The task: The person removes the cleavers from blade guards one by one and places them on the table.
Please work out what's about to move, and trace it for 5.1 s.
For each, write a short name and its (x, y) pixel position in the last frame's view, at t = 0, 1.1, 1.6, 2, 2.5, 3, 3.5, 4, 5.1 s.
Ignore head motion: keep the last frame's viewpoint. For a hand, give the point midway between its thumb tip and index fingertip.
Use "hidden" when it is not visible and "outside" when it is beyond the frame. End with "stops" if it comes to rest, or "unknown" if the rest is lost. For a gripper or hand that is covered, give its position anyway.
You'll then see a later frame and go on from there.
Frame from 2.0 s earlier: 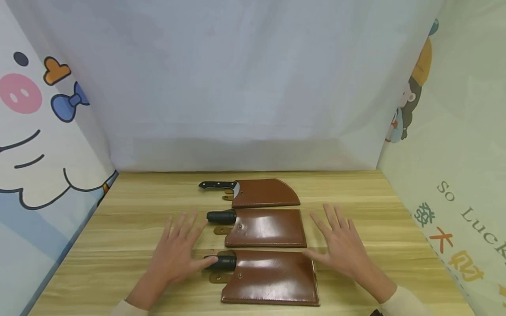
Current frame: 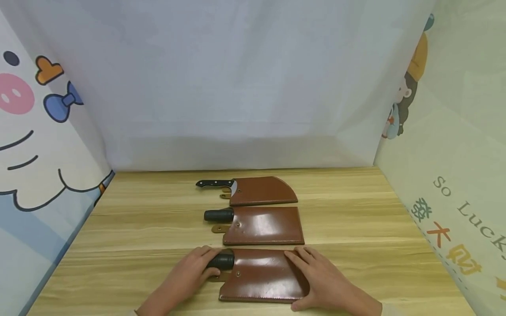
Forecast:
large black-bladed cleaver: (225, 261) (223, 251) (222, 250) (222, 250) (223, 250) (224, 256) (223, 258) (221, 260) (215, 261)
large brown leather blade guard: (269, 276) (266, 265) (265, 265) (267, 264) (271, 263) (273, 265) (277, 264) (281, 264) (290, 265)
left hand: (221, 254) (218, 245) (217, 246) (215, 245) (210, 244) (205, 245) (201, 244) (196, 245) (185, 245)
right hand: (282, 270) (286, 259) (285, 258) (287, 259) (291, 258) (292, 259) (296, 260) (300, 259) (307, 260)

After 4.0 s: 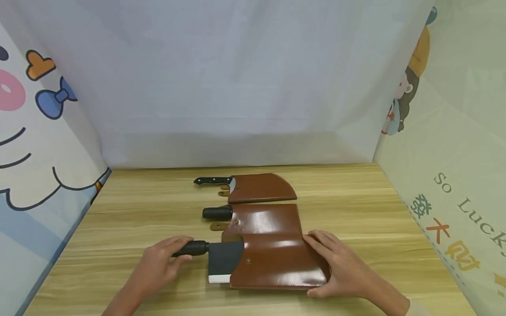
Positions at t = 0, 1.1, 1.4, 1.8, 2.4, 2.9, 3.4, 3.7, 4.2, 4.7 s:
large black-bladed cleaver: (220, 258) (214, 259) (210, 260) (205, 259) (202, 259) (197, 258) (190, 270) (193, 272) stops
large brown leather blade guard: (281, 262) (290, 263) (295, 263) (300, 261) (308, 260) (316, 260) (323, 264) (321, 271) stops
left hand: (194, 243) (183, 244) (179, 244) (173, 243) (168, 243) (160, 245) (156, 254) (160, 257) (163, 258) (165, 258)
right hand: (299, 257) (307, 258) (309, 258) (314, 257) (321, 257) (330, 258) (336, 262) (334, 267) stops

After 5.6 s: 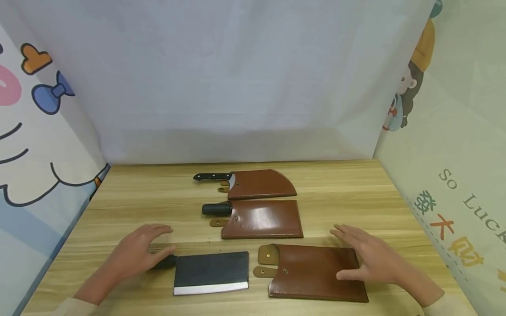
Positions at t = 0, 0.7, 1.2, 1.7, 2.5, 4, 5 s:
left hand: (177, 234) (208, 205) (220, 206) (223, 206) (220, 206) (217, 200) (216, 202)
right hand: (325, 246) (293, 220) (281, 216) (279, 216) (277, 216) (281, 208) (282, 210)

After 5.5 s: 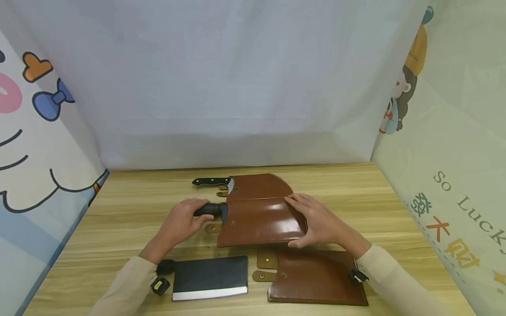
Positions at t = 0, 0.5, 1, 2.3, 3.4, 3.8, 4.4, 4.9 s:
medium black-bladed cleaver: (217, 209) (221, 212) (219, 216) (211, 220) (217, 228) (215, 227) (211, 225) (208, 229)
medium brown leather blade guard: (263, 221) (267, 221) (268, 220) (280, 221) (302, 225) (304, 223) (312, 222) (318, 221)
left hand: (212, 208) (210, 209) (204, 208) (191, 209) (191, 216) (187, 217) (182, 216) (180, 220)
right hand: (282, 217) (286, 217) (287, 216) (297, 217) (318, 221) (322, 220) (329, 220) (334, 220)

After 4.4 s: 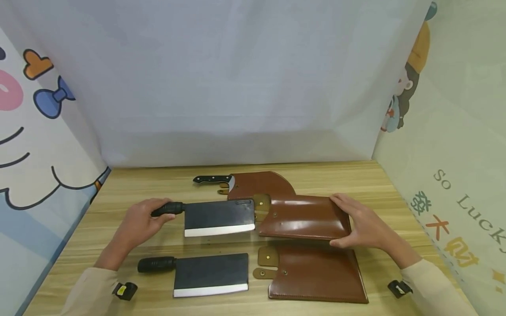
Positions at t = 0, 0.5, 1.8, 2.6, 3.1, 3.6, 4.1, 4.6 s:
medium black-bladed cleaver: (203, 217) (200, 220) (202, 228) stops
left hand: (175, 206) (173, 210) (178, 217) (180, 219) (193, 196) (204, 179) (210, 178) (213, 178)
right hand: (322, 216) (328, 216) (319, 216) (317, 218) (311, 203) (291, 187) (278, 181) (270, 183)

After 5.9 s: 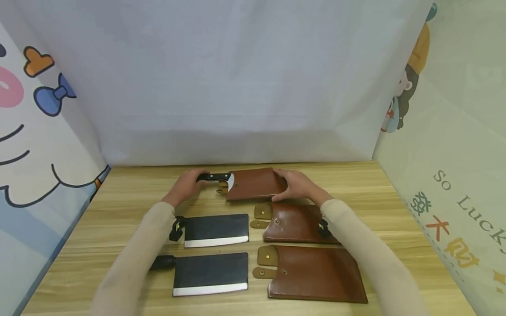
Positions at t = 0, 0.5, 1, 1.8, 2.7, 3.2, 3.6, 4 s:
silver cleaver with riveted handle: (221, 176) (223, 177) (225, 179) (230, 183) (228, 186) (226, 185) stops
curved brown leather blade guard: (259, 183) (263, 184) (264, 186) (267, 187) (278, 187) (281, 185) (285, 185) (289, 184)
left hand: (209, 176) (212, 177) (211, 179) (210, 181) (199, 180) (195, 179) (190, 180) (188, 180)
right hand: (269, 182) (274, 182) (275, 184) (278, 185) (287, 186) (291, 185) (295, 184) (298, 185)

